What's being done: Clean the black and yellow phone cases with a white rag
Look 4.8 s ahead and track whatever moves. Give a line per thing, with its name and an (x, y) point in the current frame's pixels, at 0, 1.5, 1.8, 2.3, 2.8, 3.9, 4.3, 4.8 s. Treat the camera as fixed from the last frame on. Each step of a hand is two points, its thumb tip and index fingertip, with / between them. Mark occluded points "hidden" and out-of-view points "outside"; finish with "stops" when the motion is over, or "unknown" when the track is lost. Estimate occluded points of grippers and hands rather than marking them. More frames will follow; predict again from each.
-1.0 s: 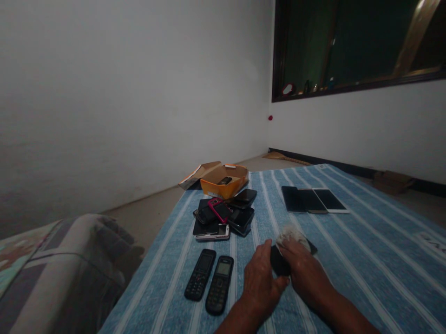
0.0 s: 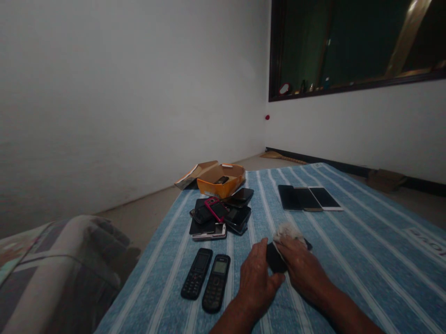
white rag: (287, 234) (287, 236) (282, 233) (284, 227) (295, 228) (293, 225) (282, 231) (275, 240)
left hand: (276, 276)/(269, 240) (276, 275)/(269, 240) (275, 274)/(269, 238) (273, 274)/(275, 241) (273, 276)/(279, 246) (275, 275)/(278, 244) (275, 278)/(276, 243) (280, 274)/(277, 247)
right hand: (285, 258)/(268, 245) (282, 253)/(271, 247) (279, 251)/(267, 244) (281, 242)/(273, 240) (298, 226)/(290, 226) (294, 235)/(285, 239) (278, 246)/(271, 253) (280, 255)/(268, 255)

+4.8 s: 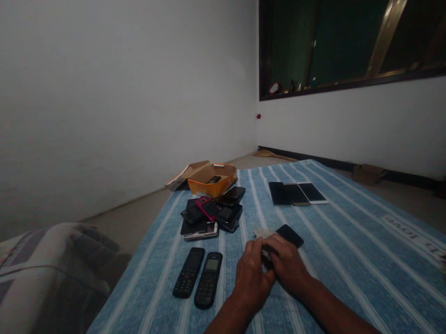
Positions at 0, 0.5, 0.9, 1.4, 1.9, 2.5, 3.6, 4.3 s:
white rag: (265, 236) (263, 240) (265, 242) (267, 244) (266, 243) (264, 242) (269, 241) (267, 246)
left hand: (270, 268)/(267, 242) (270, 269)/(270, 251) (270, 269)/(271, 251) (273, 272)/(273, 254) (271, 270)/(274, 255) (271, 269)/(271, 253) (270, 269)/(273, 248) (271, 271)/(269, 249)
right hand: (270, 250)/(258, 250) (273, 248)/(262, 252) (273, 254)/(261, 256) (280, 248)/(273, 244) (275, 258)/(264, 258) (271, 251)/(264, 258) (272, 255)/(263, 253) (274, 249)/(266, 251)

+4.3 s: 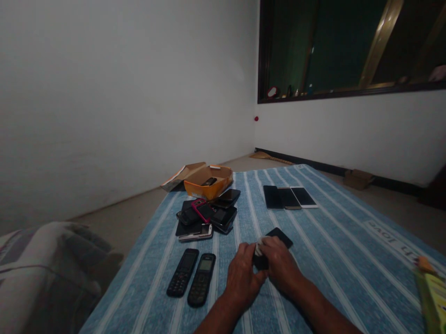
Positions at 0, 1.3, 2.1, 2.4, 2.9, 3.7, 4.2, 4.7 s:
white rag: (259, 248) (254, 244) (272, 227) (260, 236) (275, 228) (274, 229) (285, 228) (288, 236)
left hand: (261, 271)/(261, 250) (261, 266)/(250, 245) (256, 264)/(252, 241) (255, 265)/(253, 241) (252, 265)/(253, 243) stops
right hand: (266, 251)/(258, 252) (258, 246)/(249, 243) (276, 230)/(270, 234) (263, 238)/(259, 243) (280, 232)/(273, 236) (279, 233)/(270, 236) (284, 226)/(279, 227) (284, 230)/(281, 232)

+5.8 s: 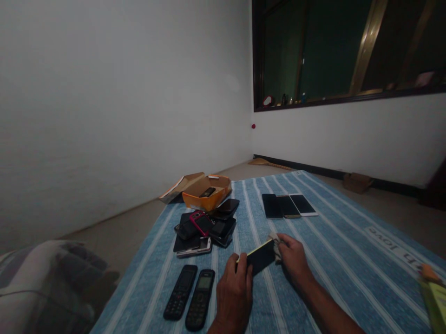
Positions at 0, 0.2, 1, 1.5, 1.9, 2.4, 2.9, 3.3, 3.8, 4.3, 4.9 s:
black smartphone with yellow back: (257, 260) (258, 261) (257, 262) (256, 261) (257, 261) (257, 263) (259, 260) (259, 258) (259, 255) (249, 264) (249, 261)
white rag: (276, 246) (276, 247) (277, 248) (275, 245) (276, 249) (264, 239) (274, 237) (278, 241) (265, 230) (246, 251) (243, 250)
left hand: (247, 267)/(246, 255) (245, 266)/(248, 256) (245, 266)/(249, 258) (246, 266)/(249, 259) (245, 265)/(249, 259) (246, 266)/(251, 260) (247, 267)/(251, 261) (247, 264)/(250, 258) (252, 264)/(256, 262) (246, 260)/(251, 255) (244, 261)/(248, 262)
right hand: (278, 245)/(269, 239) (279, 248)/(270, 241) (279, 246)/(269, 240) (279, 247)/(269, 241) (277, 246)/(269, 244) (270, 245)/(259, 239) (276, 242)/(268, 241) (280, 241)/(270, 235) (274, 237)/(260, 230) (250, 251)/(241, 253) (247, 253)/(239, 255)

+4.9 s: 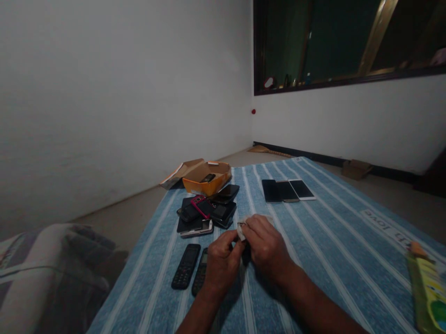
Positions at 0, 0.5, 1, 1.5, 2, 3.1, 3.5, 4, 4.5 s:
black smartphone with yellow back: (247, 240) (249, 239) (249, 233) (253, 231) (261, 236) stops
white rag: (242, 230) (248, 226) (260, 228) (263, 220) (248, 234) (265, 224) (273, 218) (256, 229) (262, 225)
left hand: (243, 239)/(247, 241) (245, 238)/(247, 238) (242, 236)/(245, 237) (247, 237)/(249, 236) (247, 247)/(251, 253) (250, 244)/(253, 242) (250, 241)/(252, 234) stops
right hand: (246, 232)/(238, 235) (254, 227)/(244, 225) (263, 227)/(252, 226) (270, 224)/(256, 222) (253, 237)/(245, 239) (267, 228)/(261, 225) (276, 220)/(269, 217) (259, 236)/(252, 228) (263, 234)/(256, 226)

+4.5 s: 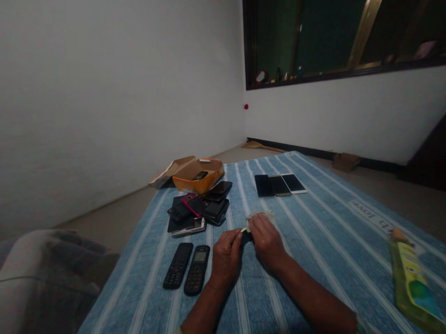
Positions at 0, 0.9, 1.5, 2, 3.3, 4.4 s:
black smartphone with yellow back: (252, 230) (252, 231) (252, 231) (252, 230) (257, 241) (260, 242)
white rag: (254, 221) (259, 220) (261, 215) (250, 223) (264, 225) (272, 228)
left hand: (240, 235)/(245, 232) (240, 235)/(244, 232) (240, 236)/(245, 234) (240, 236)/(246, 233) (250, 248)/(254, 249) (257, 261)/(254, 245)
right hand: (254, 230)/(247, 222) (253, 228)/(245, 221) (266, 218)/(257, 215) (251, 229)/(243, 226) (268, 227)/(265, 233) (274, 232)/(269, 233)

